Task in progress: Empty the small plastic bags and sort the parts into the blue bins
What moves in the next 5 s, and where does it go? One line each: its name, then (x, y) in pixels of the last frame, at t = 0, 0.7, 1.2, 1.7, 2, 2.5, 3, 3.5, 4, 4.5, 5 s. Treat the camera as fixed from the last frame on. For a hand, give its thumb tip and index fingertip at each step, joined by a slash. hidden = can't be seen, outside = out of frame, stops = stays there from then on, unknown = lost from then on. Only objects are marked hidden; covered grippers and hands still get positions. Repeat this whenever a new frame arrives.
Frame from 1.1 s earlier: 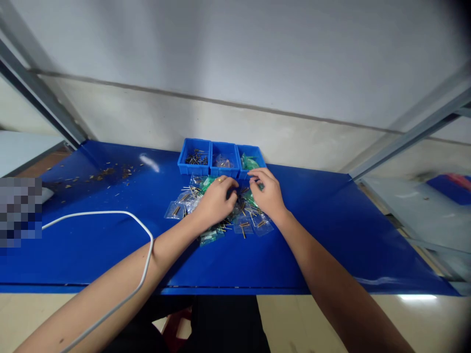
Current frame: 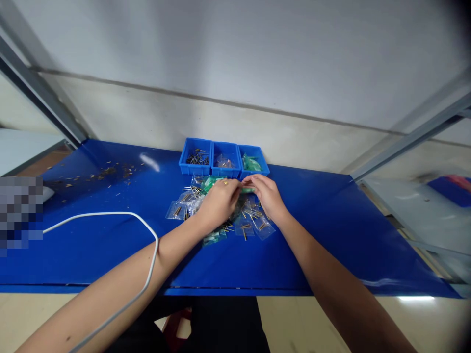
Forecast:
green plastic parts bag: (247, 190) (240, 180) (240, 181) (240, 181) (240, 182) (239, 186) (240, 187) (238, 186) (254, 163) stops
left hand: (237, 190)/(242, 194) (238, 189)/(235, 175) (234, 183)/(232, 186) (233, 182)/(232, 185) (234, 182)/(234, 183) (239, 189)/(236, 181) (236, 188)/(236, 183) (234, 185)/(234, 182) (234, 191)/(239, 188) (242, 206)/(246, 205) (238, 197)/(245, 195)
right hand: (247, 174)/(245, 182) (242, 179)/(246, 185) (237, 184)/(244, 187) (238, 184)/(244, 188) (240, 184)/(243, 187) (239, 186)/(244, 184) (239, 184)/(244, 184) (236, 189)/(240, 184) (258, 173)/(260, 159) (262, 173)/(257, 174) (244, 180)/(245, 180)

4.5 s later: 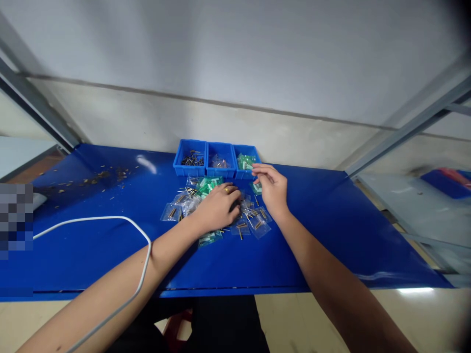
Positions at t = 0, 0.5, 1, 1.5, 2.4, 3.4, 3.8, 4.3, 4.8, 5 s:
clear bag of metal pins: hidden (238, 195) (233, 190) (233, 188) (233, 188) (235, 188) (229, 169) (220, 162) stops
left hand: (238, 206)/(241, 204) (233, 196)/(240, 195) (229, 190)/(231, 176) (233, 185)/(234, 188) (233, 188)/(231, 190) (234, 187)/(231, 185) (230, 181)/(230, 167) (236, 201)/(244, 189) (239, 209)/(246, 199) (237, 197)/(240, 188)
right hand: (256, 172)/(251, 173) (239, 180)/(240, 179) (234, 189)/(235, 184) (231, 189)/(237, 189) (231, 185)/(235, 189) (232, 186)/(239, 186) (238, 180)/(241, 183) (247, 177)/(248, 180) (244, 179)/(244, 182) (242, 179)/(242, 183)

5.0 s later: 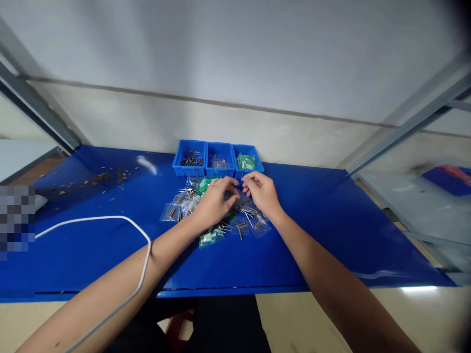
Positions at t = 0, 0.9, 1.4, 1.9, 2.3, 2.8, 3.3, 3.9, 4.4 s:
clear bag of metal pins: (235, 194) (233, 189) (234, 189) (234, 184) (234, 188) (228, 186) (227, 184) (230, 177) (220, 162)
left hand: (236, 197)/(239, 188) (232, 186)/(231, 190) (232, 186)/(232, 190) (232, 184)/(234, 186) (235, 189)/(233, 185) (234, 194)/(229, 175) (232, 192)/(228, 177) (229, 180)/(230, 174) (223, 186)/(231, 182)
right hand: (242, 179)/(241, 183) (231, 187)/(237, 185) (231, 184)/(236, 187) (234, 180)/(235, 185) (231, 185)/(237, 185) (230, 185)/(236, 186) (232, 187)/(234, 189) (235, 184)/(237, 185) (237, 182)/(239, 184)

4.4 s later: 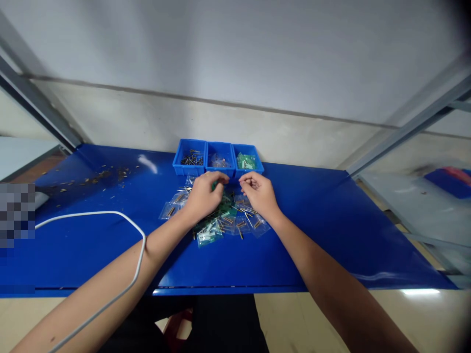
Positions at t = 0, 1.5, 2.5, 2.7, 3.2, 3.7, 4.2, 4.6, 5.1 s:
green plastic parts bag: (218, 185) (233, 187) (236, 182) (236, 182) (234, 183) (233, 183) (261, 154) (253, 158) (247, 161)
left hand: (222, 185)/(231, 181) (231, 183)/(226, 184) (235, 186)/(233, 185) (232, 184)/(235, 184) (230, 187)/(230, 180) (228, 183)/(232, 179) (224, 189)/(233, 185) (226, 191)/(236, 188) (234, 198)/(241, 192)
right hand: (237, 181)/(238, 183) (231, 184)/(237, 187) (238, 176)/(241, 179) (244, 170)/(244, 180) (237, 182)/(243, 181) (231, 183)/(237, 184) (258, 172)/(256, 160) (252, 175)/(252, 159) (252, 176)/(248, 162)

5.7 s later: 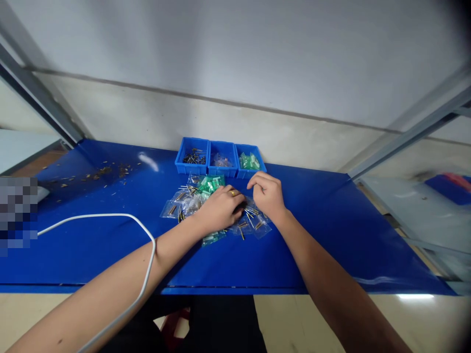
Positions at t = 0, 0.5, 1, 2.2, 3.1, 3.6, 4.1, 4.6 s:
clear bag of metal pins: (241, 205) (238, 188) (236, 183) (236, 185) (236, 188) (236, 189) (232, 167) (222, 161)
left hand: (240, 208)/(245, 206) (232, 185)/(233, 187) (234, 188)/(231, 183) (232, 188)/(234, 186) (232, 185)/(232, 184) (232, 185)/(231, 183) (230, 180)/(230, 162) (230, 191)/(237, 183)
right hand: (256, 184)/(250, 193) (247, 178)/(243, 181) (236, 182)/(241, 191) (233, 183)/(234, 184) (234, 184)/(238, 180) (236, 182)/(239, 181) (242, 178)/(243, 180) (242, 178)/(243, 180)

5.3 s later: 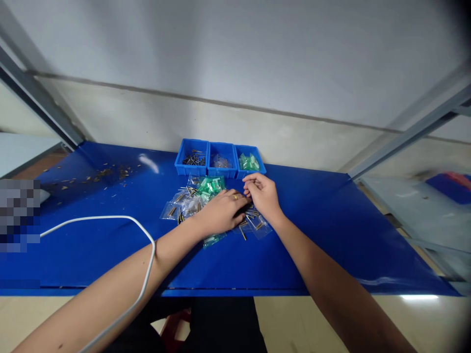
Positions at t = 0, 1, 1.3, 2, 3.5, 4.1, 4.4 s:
clear bag of metal pins: (244, 209) (237, 183) (239, 191) (237, 193) (237, 191) (235, 190) (234, 188)
left hand: (243, 215)/(252, 205) (232, 183)/(231, 186) (236, 185)/(233, 189) (233, 190)/(232, 194) (238, 192)/(234, 186) stops
right hand: (242, 181)/(242, 182) (238, 184)/(242, 189) (239, 181)/(242, 193) (236, 185)/(238, 191) (236, 185)/(237, 178) (236, 186)/(238, 176) (235, 187)/(238, 182)

